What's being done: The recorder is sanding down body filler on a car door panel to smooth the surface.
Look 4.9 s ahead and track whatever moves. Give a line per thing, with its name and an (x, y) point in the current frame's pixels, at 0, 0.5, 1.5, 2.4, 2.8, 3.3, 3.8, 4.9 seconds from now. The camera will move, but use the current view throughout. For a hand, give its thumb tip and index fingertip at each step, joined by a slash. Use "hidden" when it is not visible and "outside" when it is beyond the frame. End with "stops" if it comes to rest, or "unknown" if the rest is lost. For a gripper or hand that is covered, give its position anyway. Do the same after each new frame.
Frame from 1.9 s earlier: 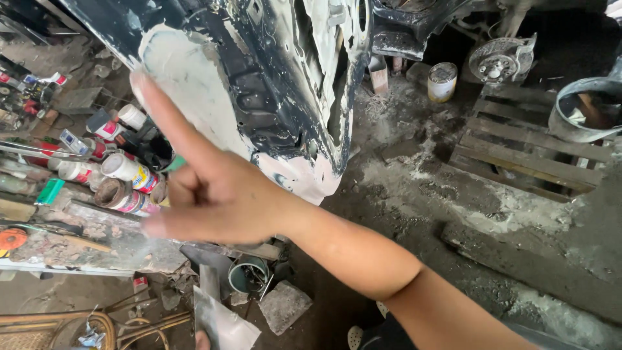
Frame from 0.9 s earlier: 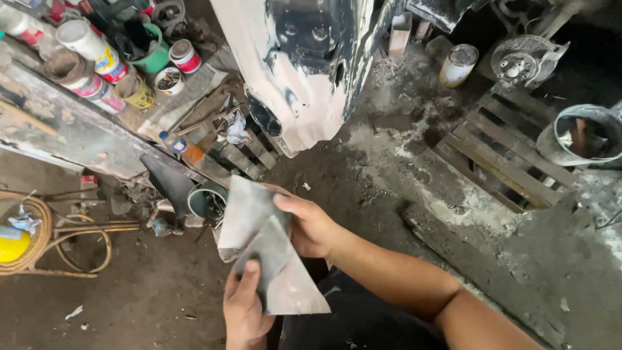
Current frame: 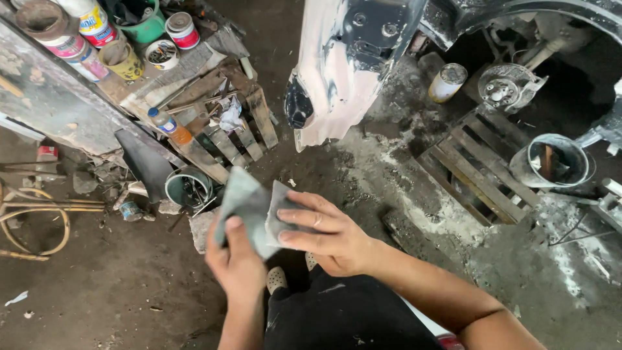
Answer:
metal plate with pink filler: (243, 214) (211, 167) (173, 132) (183, 135) (231, 174) (231, 197) (201, 166) (195, 163)
thin metal filler spreader: (288, 216) (284, 165) (306, 113) (299, 113) (242, 158) (258, 150) (224, 138) (217, 136)
left hand: (230, 224)/(232, 208) (181, 166)/(193, 157) (143, 126)/(159, 121) (155, 126)/(167, 121) (210, 153)/(223, 145) (216, 168)/(227, 165) (182, 145)/(198, 138) (179, 143)/(198, 137)
right hand: (310, 241)/(283, 236) (279, 193)/(271, 165) (283, 127)/(291, 113) (288, 125)/(280, 113) (247, 181)/(246, 156) (278, 160)/(276, 144) (286, 116)/(324, 83) (268, 111)/(321, 102)

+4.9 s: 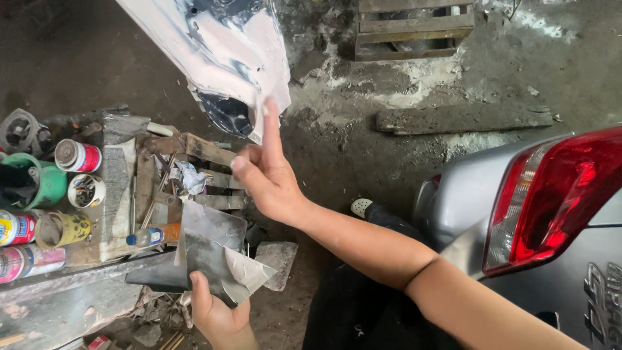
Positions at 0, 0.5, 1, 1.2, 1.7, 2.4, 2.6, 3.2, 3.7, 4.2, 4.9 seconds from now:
metal plate with pink filler: (224, 270) (217, 265) (189, 253) (179, 246) (170, 248) (169, 245) (170, 245) (172, 242) (181, 243) stops
thin metal filler spreader: (212, 231) (204, 227) (185, 213) (182, 209) (175, 211) (177, 208) (175, 208) (176, 206) (183, 208) stops
left hand: (193, 274)/(199, 251) (185, 271)/(192, 248) (162, 249)/(176, 227) (152, 242)/(167, 221) (142, 243)/(160, 223) (143, 238)/(162, 221) (142, 239)/(160, 221) (144, 237)/(159, 221) (151, 238)/(164, 220) stops
right hand: (237, 166)/(268, 107) (248, 168)/(275, 117) (243, 185)/(270, 137) (249, 171)/(280, 126) (237, 186)/(274, 141) (229, 194)/(279, 162) (247, 187)/(261, 155) (291, 173)/(247, 148) (280, 184)/(249, 150) (228, 188)/(278, 156) (233, 178)/(287, 140)

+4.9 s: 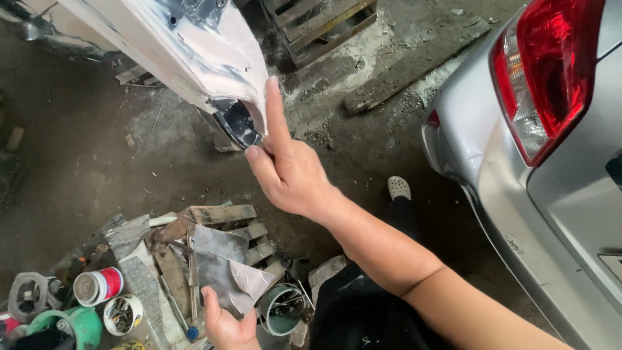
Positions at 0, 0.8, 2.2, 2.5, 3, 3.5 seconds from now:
metal plate with pink filler: (231, 281) (231, 278) (254, 253) (255, 266) (253, 250) (250, 250)
thin metal filler spreader: (219, 247) (222, 245) (233, 216) (237, 216) stops
left hand: (205, 289)/(212, 269) (206, 286)/(213, 267) (225, 250)/(235, 236) stops
right hand: (252, 155)/(280, 84) (235, 172)/(238, 84) (262, 150)/(249, 111) (248, 153)/(240, 93) (263, 136)/(236, 76) (266, 137)/(235, 93)

